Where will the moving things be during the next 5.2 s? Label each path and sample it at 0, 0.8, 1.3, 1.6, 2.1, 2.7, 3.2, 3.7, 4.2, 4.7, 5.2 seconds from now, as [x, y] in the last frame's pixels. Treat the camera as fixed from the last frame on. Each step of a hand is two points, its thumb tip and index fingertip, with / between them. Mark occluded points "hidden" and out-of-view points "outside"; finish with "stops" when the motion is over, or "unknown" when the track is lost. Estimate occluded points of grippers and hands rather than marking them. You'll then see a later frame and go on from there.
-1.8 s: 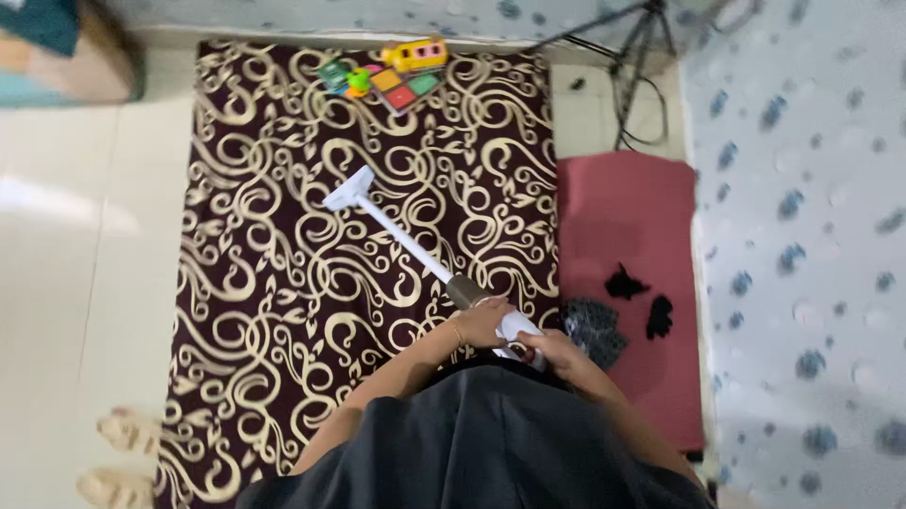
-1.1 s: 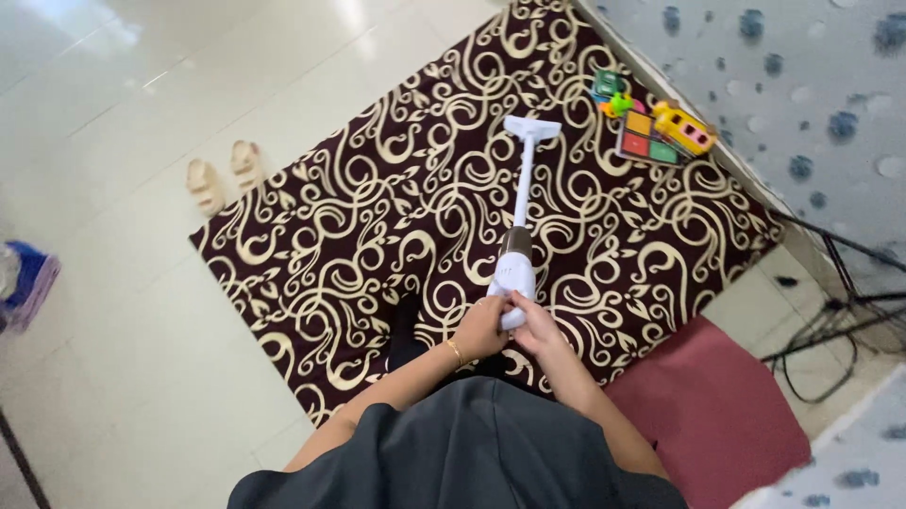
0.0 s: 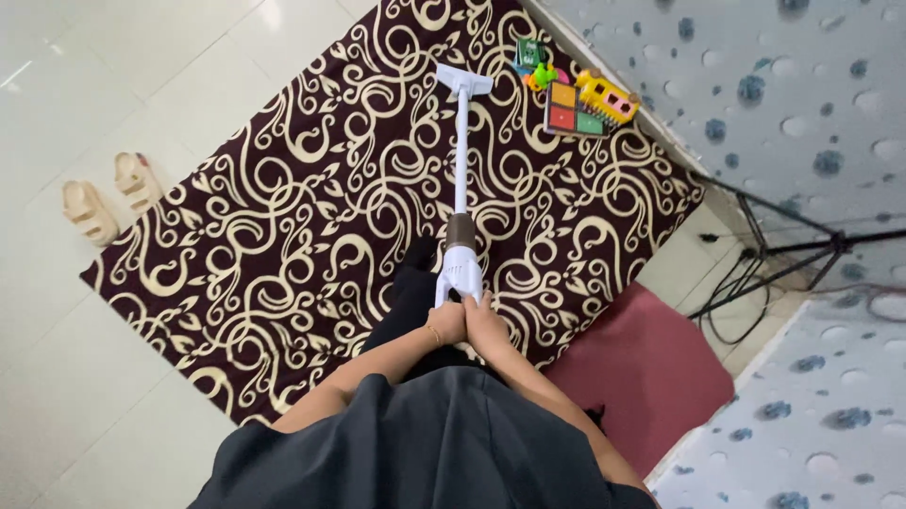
white stick vacuum cleaner: [460, 225] [481, 101] [485, 129] [503, 181] [555, 305] [557, 405] [580, 356] [600, 292] [608, 312] [531, 356] [366, 361]
left hand: [473, 331]/[466, 317] [479, 195]/[474, 193] [486, 225]/[481, 220] [513, 290]/[505, 279] [524, 421]/[522, 411] [483, 503]/[490, 488] [505, 438]/[505, 425] [519, 359]/[526, 352] [517, 382]/[529, 373] [435, 428]/[444, 415] [294, 400]/[343, 391]
right hand: [471, 313]/[471, 296] [486, 181]/[482, 170] [492, 214]/[490, 202] [517, 272]/[517, 264] [545, 402]/[546, 400] [504, 500]/[506, 497] [519, 434]/[526, 430] [548, 353]/[549, 352] [528, 376]/[547, 375] [469, 408]/[466, 399] [309, 420]/[305, 416]

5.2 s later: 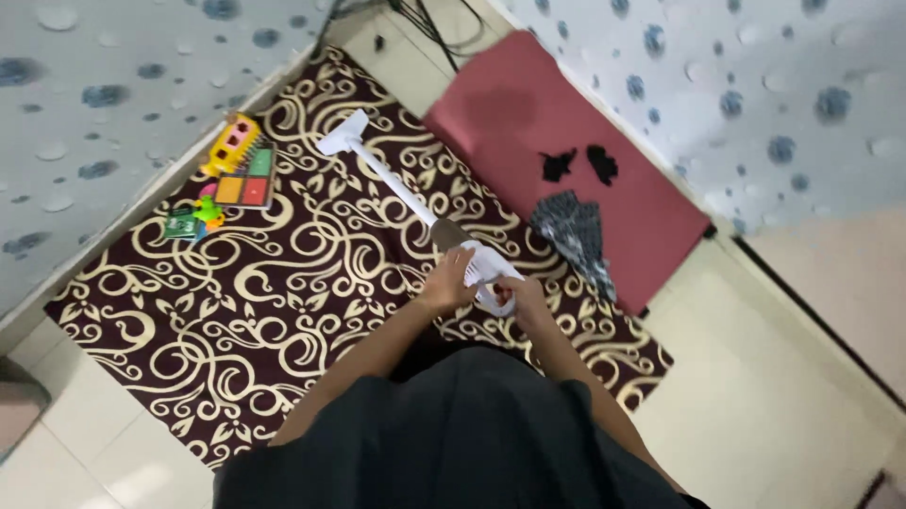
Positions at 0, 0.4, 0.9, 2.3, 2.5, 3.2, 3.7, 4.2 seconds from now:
white stick vacuum cleaner: [444, 230] [484, 291] [515, 328] [286, 107] [232, 32] [333, 208] [371, 263] [437, 280]
left hand: [477, 288]/[469, 247] [518, 363]/[530, 315] [541, 410]/[560, 360] [316, 176]/[332, 134] [251, 105]/[280, 67] [354, 277]/[376, 241] [400, 335]/[423, 289] [473, 359]/[485, 309]
right hand: [501, 279]/[499, 284] [538, 359]/[537, 362] [567, 411]/[568, 414] [342, 180]/[342, 188] [288, 114]/[288, 117] [375, 277]/[375, 282] [419, 324]/[422, 330] [488, 340]/[495, 345]

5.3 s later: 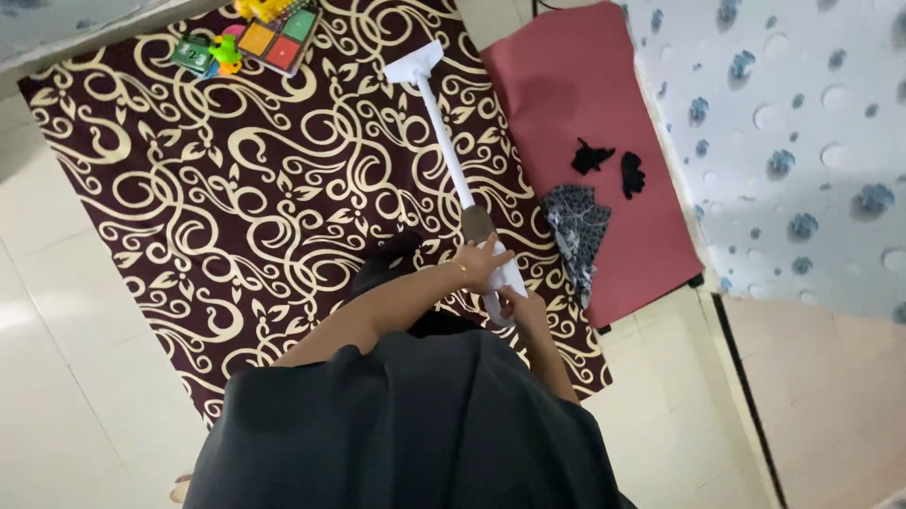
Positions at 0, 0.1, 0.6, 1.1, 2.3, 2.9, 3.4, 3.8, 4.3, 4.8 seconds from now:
white stick vacuum cleaner: [474, 218] [475, 214] [410, 117] [352, 82] [455, 238] [425, 194] [454, 88] [413, 1] [405, 24] [379, 127]
left hand: [486, 297]/[513, 253] [482, 291]/[512, 249] [413, 187]/[446, 151] [357, 150]/[394, 113] [462, 316]/[489, 286] [425, 258]/[448, 233] [360, 168]/[356, 156] [350, 87]/[350, 77] [352, 79]/[352, 67] [379, 192]/[420, 158]
right hand: [503, 287]/[501, 297] [503, 283]/[501, 291] [436, 183]/[435, 195] [390, 146]/[390, 159] [494, 309]/[491, 317] [437, 271]/[437, 278] [488, 149]/[484, 157] [445, 56]/[446, 65] [441, 81]/[439, 94] [410, 193]/[428, 202]

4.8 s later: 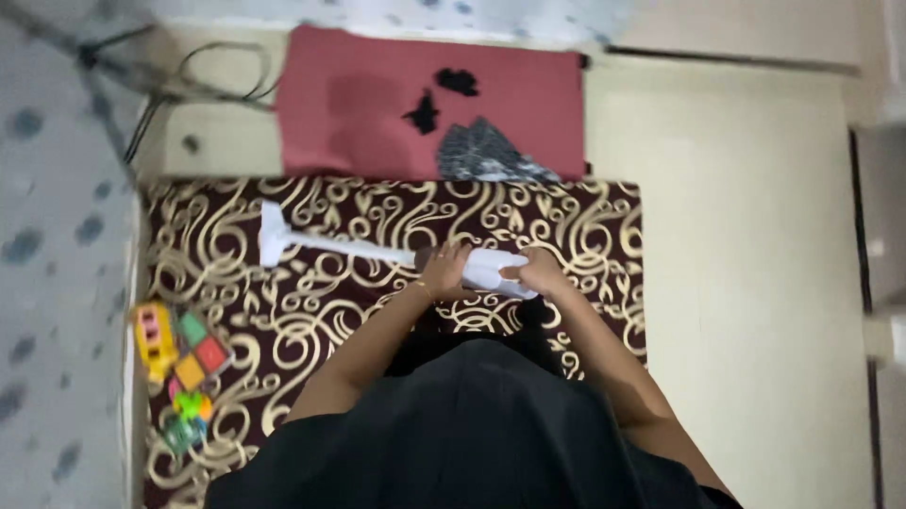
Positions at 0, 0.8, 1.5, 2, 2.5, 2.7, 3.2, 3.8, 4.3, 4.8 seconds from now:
white stick vacuum cleaner: [425, 260] [563, 292] [503, 292] [403, 326] [283, 391] [246, 425] [194, 474] [271, 393] [389, 353] [455, 368]
left hand: [474, 297]/[468, 244] [622, 332]/[634, 288] [549, 315]/[542, 281] [465, 333]/[450, 302] [338, 365]/[302, 348] [296, 391]/[261, 382] [267, 440]/[225, 452] [327, 371]/[268, 373] [442, 370]/[404, 318] [486, 418]/[479, 345]
right hand: [503, 274]/[514, 263] [667, 315]/[677, 301] [588, 307]/[588, 292] [482, 297]/[484, 291] [341, 348]/[347, 338] [299, 379]/[308, 366] [235, 421]/[242, 410] [299, 339]/[308, 327] [456, 352]/[476, 335] [523, 432]/[546, 427]

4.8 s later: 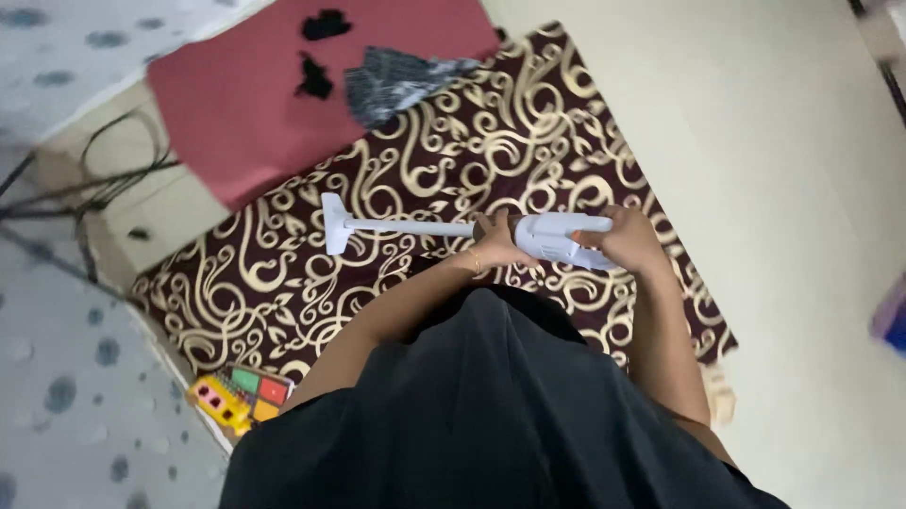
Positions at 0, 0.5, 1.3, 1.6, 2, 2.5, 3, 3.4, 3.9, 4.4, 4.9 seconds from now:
white stick vacuum cleaner: [484, 230] [603, 213] [592, 202] [571, 203] [546, 194] [460, 204] [367, 234] [359, 259] [422, 269] [466, 292] [429, 310]
left hand: [536, 265]/[497, 209] [600, 276]/[623, 221] [573, 296]/[572, 281] [571, 320]/[559, 265] [545, 301]/[529, 235] [431, 297]/[420, 239] [316, 324]/[316, 301] [319, 354]/[317, 344] [393, 376]/[386, 357] [454, 391]/[445, 375] [405, 400]/[393, 392]
right hand: [576, 242]/[596, 231] [662, 295]/[669, 304] [602, 277]/[590, 283] [568, 283]/[551, 286] [533, 284]/[527, 289] [476, 282]/[484, 278] [343, 308]/[334, 258] [327, 328]/[307, 290] [423, 344]/[390, 293] [453, 363]/[420, 333] [409, 399]/[378, 377]

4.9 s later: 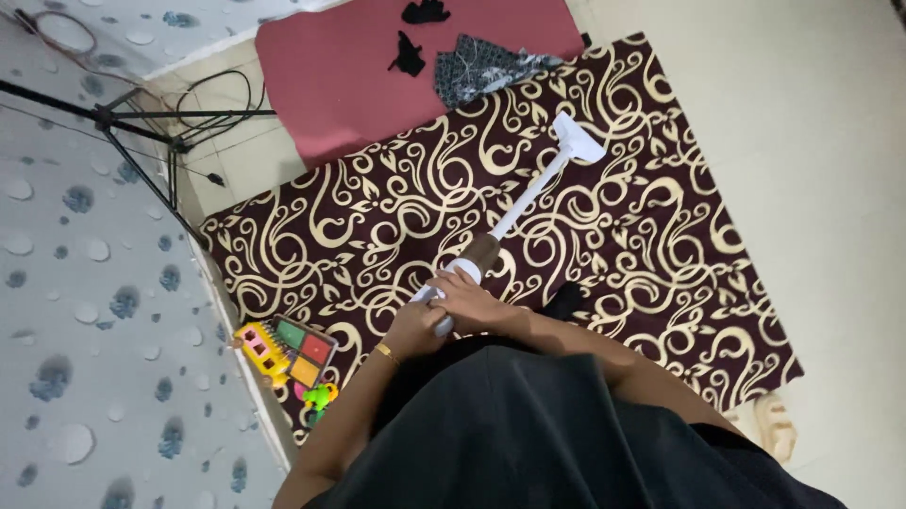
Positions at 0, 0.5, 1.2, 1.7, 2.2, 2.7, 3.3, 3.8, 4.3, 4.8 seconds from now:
white stick vacuum cleaner: [484, 247] [443, 219] [545, 141] [629, 148] [631, 141] [576, 116] [560, 94] [545, 150] [533, 213] [533, 196]
left hand: [451, 330]/[440, 320] [411, 315]/[401, 295] [525, 225]/[520, 209] [620, 250]/[622, 239] [608, 236]/[605, 236] [534, 168]/[536, 162] [472, 158]/[474, 153] [504, 216]/[547, 182] [491, 284]/[537, 275] [488, 262]/[537, 246]
right hand: [454, 330]/[428, 305] [404, 294]/[392, 282] [534, 219]/[550, 204] [616, 225]/[606, 227] [610, 221]/[601, 222] [546, 185]/[538, 194] [531, 157]/[523, 167] [518, 216]/[508, 224] [506, 278]/[500, 285] [498, 258]/[495, 265]

